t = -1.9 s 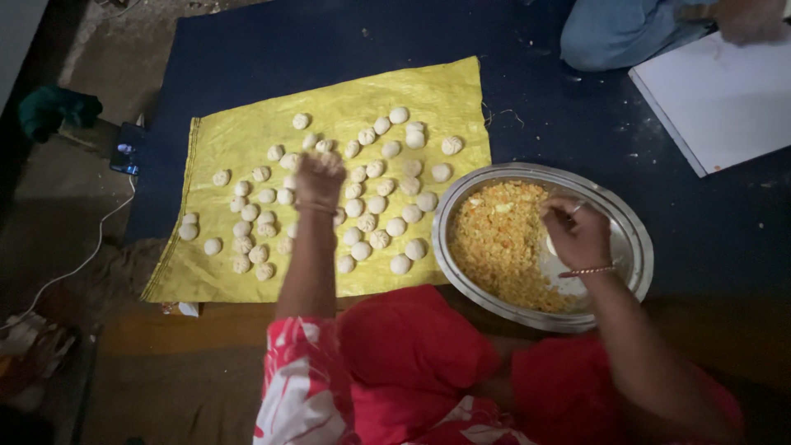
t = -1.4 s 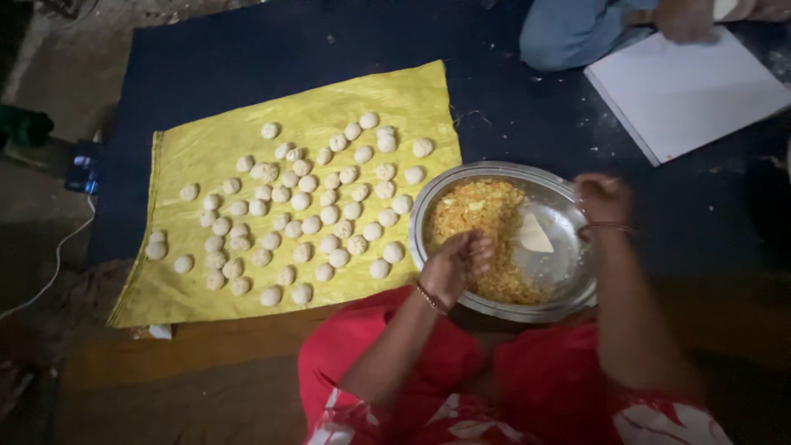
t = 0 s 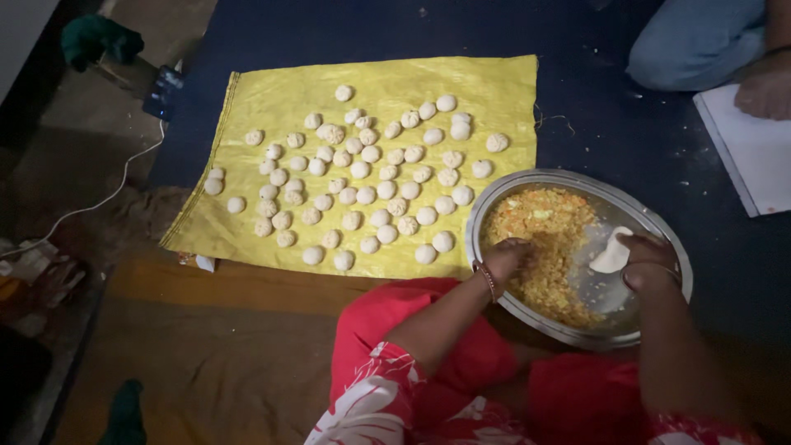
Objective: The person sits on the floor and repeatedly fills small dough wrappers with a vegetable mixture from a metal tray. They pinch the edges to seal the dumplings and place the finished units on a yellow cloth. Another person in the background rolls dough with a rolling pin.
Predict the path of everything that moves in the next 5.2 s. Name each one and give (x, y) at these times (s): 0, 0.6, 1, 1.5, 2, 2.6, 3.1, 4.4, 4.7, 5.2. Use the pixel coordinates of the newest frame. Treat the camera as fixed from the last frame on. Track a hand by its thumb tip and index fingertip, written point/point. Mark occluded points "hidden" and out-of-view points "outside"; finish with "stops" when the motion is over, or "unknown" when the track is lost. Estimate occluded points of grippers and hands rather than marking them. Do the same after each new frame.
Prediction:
round white dough wrapper (dumpling): (611, 252) (532, 242) (544, 242) (515, 220) (516, 224) (517, 229) (520, 231) (522, 233) (522, 236) (530, 242)
left hand: (532, 245)/(534, 253) (503, 215)/(547, 225) (520, 220)/(552, 222) (498, 205)/(514, 203) (500, 206)/(515, 205) (502, 210)/(516, 209) (509, 211)/(522, 212) (509, 215)/(527, 216) (509, 215)/(530, 217) (521, 220)/(542, 224)
right hand: (622, 238)/(622, 230) (567, 231)/(563, 222) (575, 232)/(566, 223) (569, 261)/(564, 253) (595, 310)/(607, 304) (567, 306)/(569, 304) (594, 282)/(595, 276) (595, 301)/(587, 293) (601, 308)/(587, 298) (595, 276)/(589, 263)

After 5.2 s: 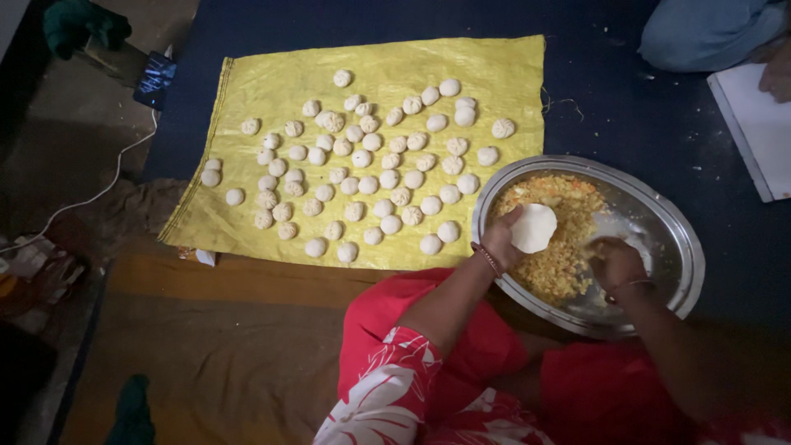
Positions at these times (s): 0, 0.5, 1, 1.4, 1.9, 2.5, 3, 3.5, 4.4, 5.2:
portion of orange vegetable filling: (593, 251) (550, 234) (541, 230) (528, 231) (518, 222) (519, 220) (529, 222) (532, 228) (539, 228) (543, 224)
left hand: (519, 206)/(541, 210) (519, 212)/(542, 217) (529, 217)/(547, 220) (522, 211)/(537, 214) (507, 202)/(524, 203) (507, 201)/(525, 202) (523, 207)/(534, 204) (520, 208)/(539, 210) (528, 208)/(549, 210) (539, 214)/(552, 201)
right hand: (594, 259)/(588, 247) (555, 239)/(550, 224) (551, 237)/(548, 231) (627, 210)/(623, 204) (591, 237)/(583, 226) (601, 274)/(603, 266) (564, 296)/(567, 294) (570, 260)/(563, 252) (581, 216)/(569, 210) (593, 236)/(595, 228)

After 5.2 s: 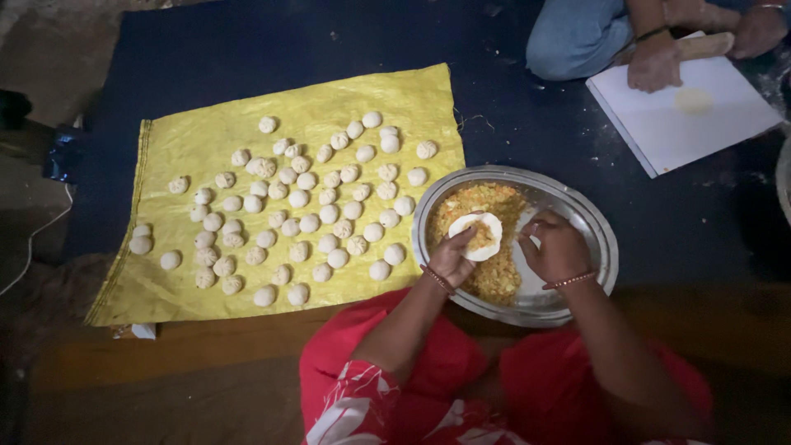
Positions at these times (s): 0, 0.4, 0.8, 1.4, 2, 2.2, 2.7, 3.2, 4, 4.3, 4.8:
left hand: (474, 227)/(483, 213) (474, 227)/(484, 214) (477, 228)/(487, 215) (479, 229)/(487, 214) (479, 230)/(487, 216) (486, 238)/(484, 226) (489, 240)/(488, 224) (486, 239)/(490, 223) (482, 232)/(487, 214) (480, 231)/(485, 214) (476, 227)/(486, 212)
right hand: (522, 239)/(523, 231) (503, 244)/(500, 237) (501, 245)/(500, 239) (501, 245)/(500, 238) (505, 240)/(504, 232) (502, 241)/(502, 233) (503, 239)/(501, 232) (517, 231)/(508, 227) (568, 210)/(572, 206) (524, 227)/(518, 222) (504, 248)/(506, 219)

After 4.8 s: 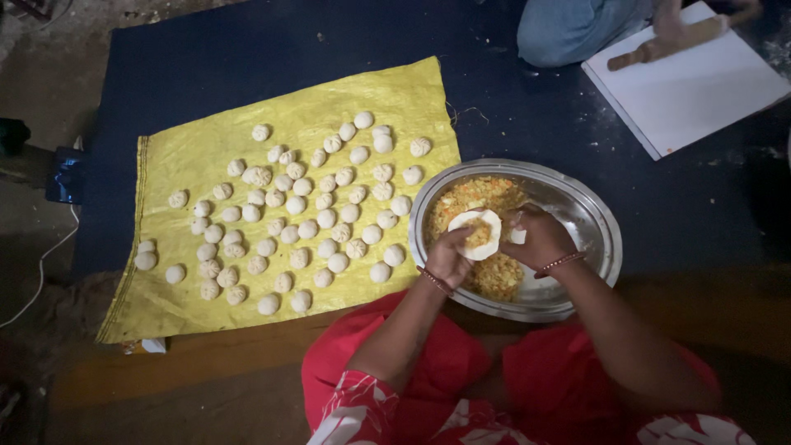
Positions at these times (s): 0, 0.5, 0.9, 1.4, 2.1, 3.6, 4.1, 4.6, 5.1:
round white dough wrapper (dumpling): (476, 234) (474, 233) (473, 232) (475, 233) (481, 239) (474, 252) (468, 229) stops
left hand: (472, 227)/(482, 211) (470, 226)/(480, 211) (474, 227)/(483, 211) (480, 227)/(485, 219) (483, 235)/(484, 223) (483, 247)/(485, 230) (469, 229)/(473, 219) (471, 233)/(473, 223) (469, 227)/(467, 208)
right hand: (501, 247)/(501, 218) (500, 245)/(497, 221) (495, 239)/(495, 228) (502, 232)/(501, 226) (501, 238)/(499, 228) (492, 242)/(481, 232) stops

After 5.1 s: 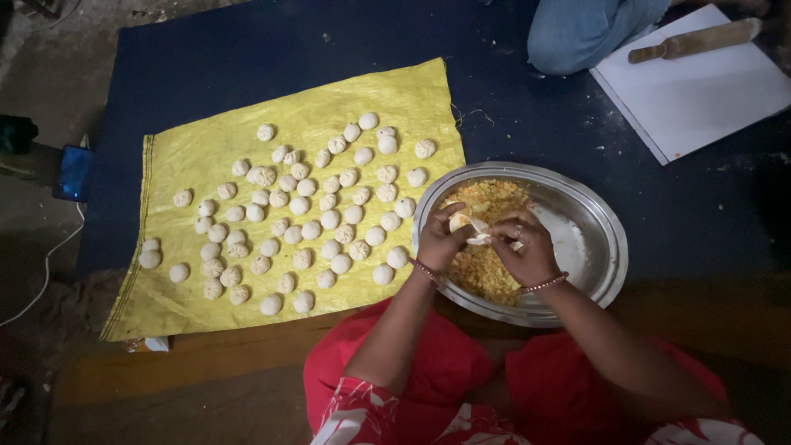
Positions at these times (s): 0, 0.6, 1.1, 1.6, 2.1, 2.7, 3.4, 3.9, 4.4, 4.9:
round white dough wrapper (dumpling): (471, 229) (476, 231) (479, 236) (479, 232) (482, 235) (477, 234) (478, 241) (477, 241) (478, 236) (473, 247)
left hand: (472, 228)/(470, 209) (477, 228)/(482, 216) (477, 235)/(486, 224) (474, 231)/(480, 217) (472, 224)/(481, 212) (468, 221)/(487, 213) (474, 224)/(490, 225) (468, 223)/(487, 218) (463, 219)/(483, 211) (466, 224)/(486, 222)

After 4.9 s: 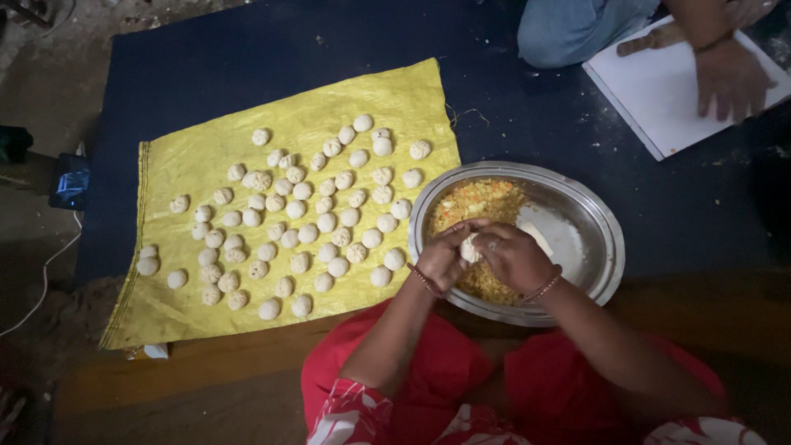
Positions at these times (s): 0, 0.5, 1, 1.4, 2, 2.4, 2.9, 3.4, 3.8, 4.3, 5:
round white dough wrapper (dumpling): (471, 248) (471, 246) (471, 240) (471, 240) (473, 244) (474, 244) (462, 238) (314, 252) (194, 270) (183, 264) (183, 264)
left hand: (464, 225)/(484, 224) (463, 223)/(481, 224) (464, 224)/(478, 222) (462, 221)/(479, 217) (464, 225)/(481, 221) (464, 224)/(484, 220) (468, 231)/(472, 221) (299, 236)/(307, 233) (160, 284)/(180, 284) (372, 224)/(371, 213) (464, 249)/(470, 249)
right hand: (478, 245)/(475, 241) (481, 246)/(476, 238) (480, 245)/(476, 239) (482, 244)/(479, 235) (482, 244)/(479, 234) (491, 235)/(485, 234) (553, 198)/(546, 196) (541, 209)/(539, 206) (537, 213)/(537, 209) (550, 209)/(548, 206) (543, 251)/(545, 249)

